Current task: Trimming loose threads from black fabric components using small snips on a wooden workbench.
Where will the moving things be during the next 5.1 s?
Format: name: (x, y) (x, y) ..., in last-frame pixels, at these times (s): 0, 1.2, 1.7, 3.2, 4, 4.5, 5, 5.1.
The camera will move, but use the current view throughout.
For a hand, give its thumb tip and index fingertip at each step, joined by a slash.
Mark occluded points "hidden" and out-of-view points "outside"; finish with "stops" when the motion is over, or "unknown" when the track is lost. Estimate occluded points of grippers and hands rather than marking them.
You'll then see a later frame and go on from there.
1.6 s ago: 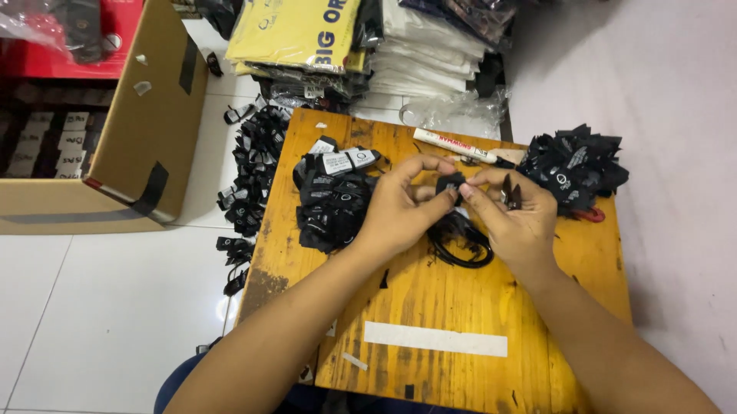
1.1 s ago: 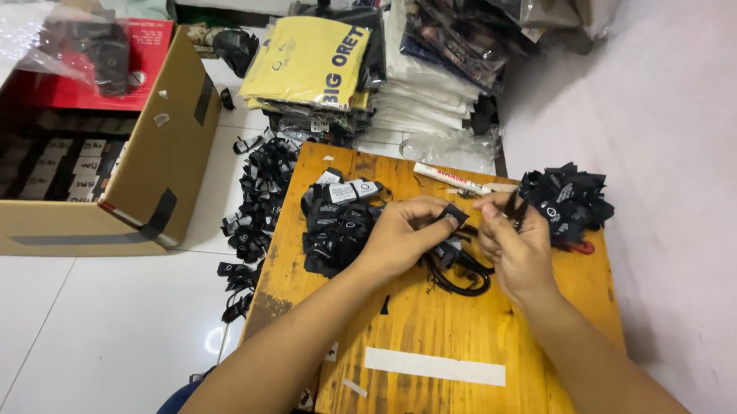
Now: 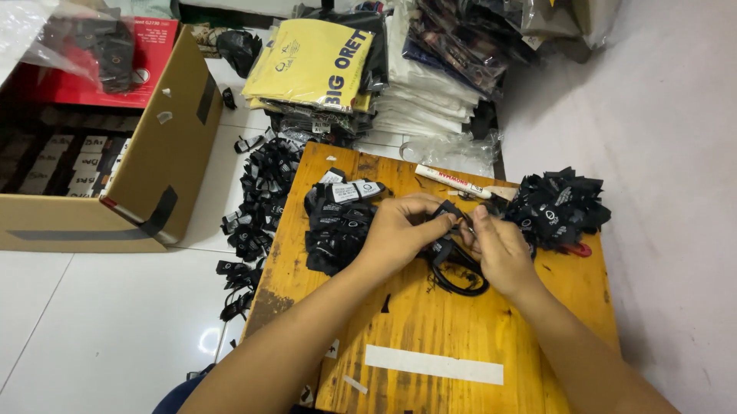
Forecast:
small black thread snips: (471, 230) (470, 230) (469, 230) (469, 229) (499, 245) (504, 229) (511, 225) (511, 225)
left hand: (453, 219)/(455, 213) (456, 227)/(457, 221) (457, 231)/(459, 226) (459, 233)/(461, 229) (436, 200)/(451, 193) (449, 230)/(457, 168) (462, 227)/(462, 202) (463, 232)/(457, 203)
right hand: (481, 204)/(461, 245) (475, 203)/(466, 248) (479, 206)/(461, 246) (475, 205)/(463, 248) (444, 240)/(452, 234) (457, 227)/(469, 220) (461, 216)/(469, 212) (463, 217)/(469, 211)

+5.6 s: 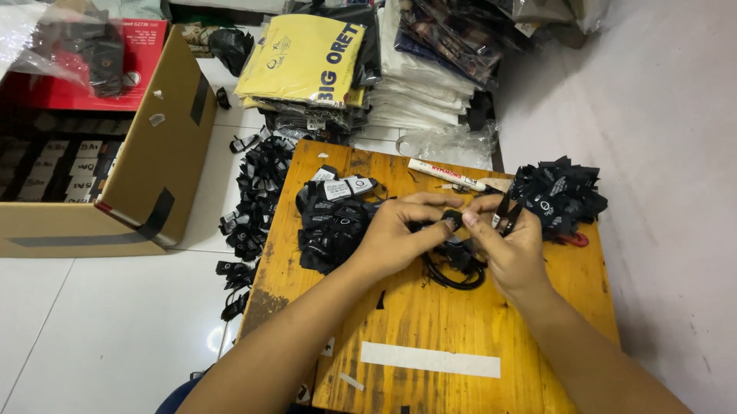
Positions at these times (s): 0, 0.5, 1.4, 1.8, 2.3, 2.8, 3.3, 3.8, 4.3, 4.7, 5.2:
small black thread snips: (504, 216) (512, 205) (462, 220) (462, 218) (465, 217) (467, 221) (490, 216) (485, 240) (498, 219) (502, 218) (506, 213)
bunch of black fabric labels: (450, 228) (446, 224) (443, 224) (443, 224) (446, 230) (446, 230) (445, 228) (430, 221) (448, 217) (451, 216) (452, 222)
left hand: (453, 228)/(458, 226) (453, 218)/(462, 217) (442, 215)/(447, 206) (443, 216)/(450, 205) (455, 218)/(460, 207) (450, 219)/(455, 203) (454, 214)/(459, 192) (420, 185)/(450, 184) (435, 200)/(451, 179) (463, 223)/(459, 175) (455, 216)/(461, 210)
right hand: (464, 214)/(467, 210) (487, 202)/(474, 205) (476, 199)/(466, 251) (478, 198)/(467, 252) (480, 194)/(476, 254) (480, 197)/(465, 246) (446, 213)/(454, 207) (438, 235)/(436, 227) (448, 220)/(466, 206) (453, 215)/(466, 206) (467, 208)/(467, 204)

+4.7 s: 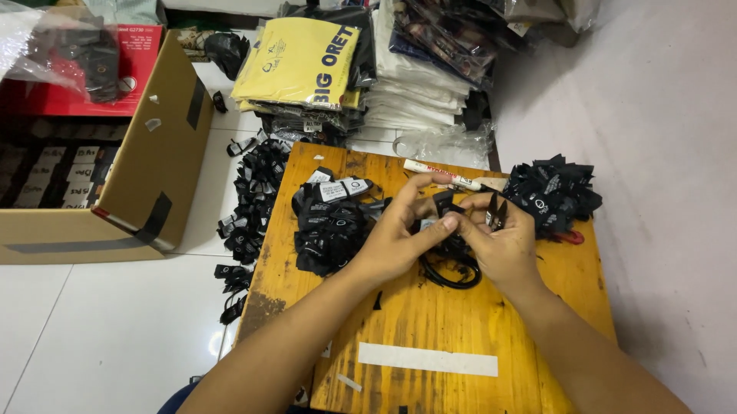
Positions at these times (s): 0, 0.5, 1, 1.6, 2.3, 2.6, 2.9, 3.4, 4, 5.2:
small black thread snips: (495, 216) (500, 211) (495, 213) (503, 205) (461, 221) (458, 220) (456, 219) (454, 217) (459, 224) (475, 216)
left hand: (456, 222)/(452, 175) (449, 215)/(454, 209) (452, 223)/(455, 215) (455, 229)/(457, 221) (452, 214)/(454, 209) (456, 216)/(458, 209) (458, 215)/(459, 207) (452, 215)/(452, 208) (459, 228)/(460, 224) (460, 220)/(459, 214)
right hand: (447, 214)/(460, 205) (460, 207)/(460, 203) (467, 205)/(462, 203) (466, 201)/(462, 200) (474, 190)/(447, 237) (468, 192)/(450, 244) (466, 194)/(455, 247) (462, 197)/(457, 247) (464, 200)/(454, 246) (499, 182)/(456, 225)

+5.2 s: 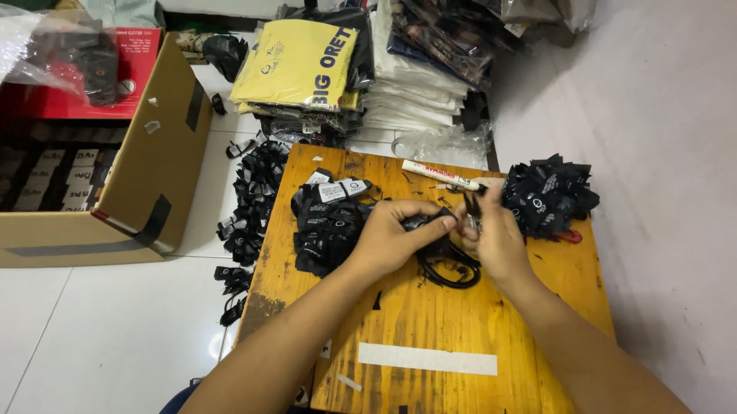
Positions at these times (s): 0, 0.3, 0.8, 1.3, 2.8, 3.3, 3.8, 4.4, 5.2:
small black thread snips: (472, 216) (490, 219) (490, 215) (495, 208) (459, 227) (457, 225) (458, 225) (457, 224) (452, 219)
bunch of black fabric labels: (436, 225) (431, 225) (436, 220) (441, 222) (434, 230) (435, 229) (435, 231) (434, 233) (425, 237)
left hand: (457, 220)/(456, 214) (433, 194)/(448, 202) (435, 224)/(423, 163) (449, 227)/(452, 219) (450, 216)/(451, 208) (447, 216)/(451, 206) (447, 216)/(451, 208) (449, 220)/(453, 210) (444, 210)/(444, 206)
right hand: (496, 182)/(454, 225) (441, 217)/(447, 200) (447, 212)/(450, 197) (453, 210)/(454, 206) (462, 192)/(451, 239) (459, 190)/(453, 240) (459, 191)/(455, 239) (459, 190)/(461, 239) (459, 193)/(455, 239)

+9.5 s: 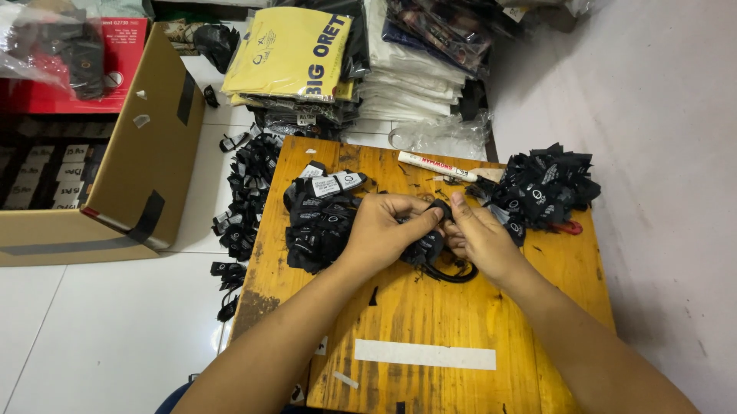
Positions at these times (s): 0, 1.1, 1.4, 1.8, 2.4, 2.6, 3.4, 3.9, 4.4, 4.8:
small black thread snips: (450, 214) (450, 214) (450, 214) (450, 214) (463, 223) (474, 213) (480, 209) (530, 191) (510, 207) (513, 208)
bunch of black fabric labels: (426, 237) (426, 239) (426, 238) (426, 239) (423, 224) (425, 214) (441, 207) (431, 193) (433, 199) (425, 198)
left hand: (446, 212)/(448, 209) (446, 216)/(448, 212) (445, 214)/(448, 213) (445, 214)/(448, 212) (435, 192)/(438, 188) (434, 182)/(436, 191) (444, 211)/(455, 209) (433, 194)/(446, 199) (432, 202)/(444, 212) (422, 191)/(444, 194)
right hand: (454, 189)/(463, 235) (454, 189)/(454, 233) (455, 192)/(450, 234) (456, 190)/(451, 238) (410, 251)/(444, 185) (429, 225)/(457, 189) (433, 221)/(461, 173) (488, 180)/(508, 164) (457, 198)/(479, 179) (466, 196)/(497, 161)

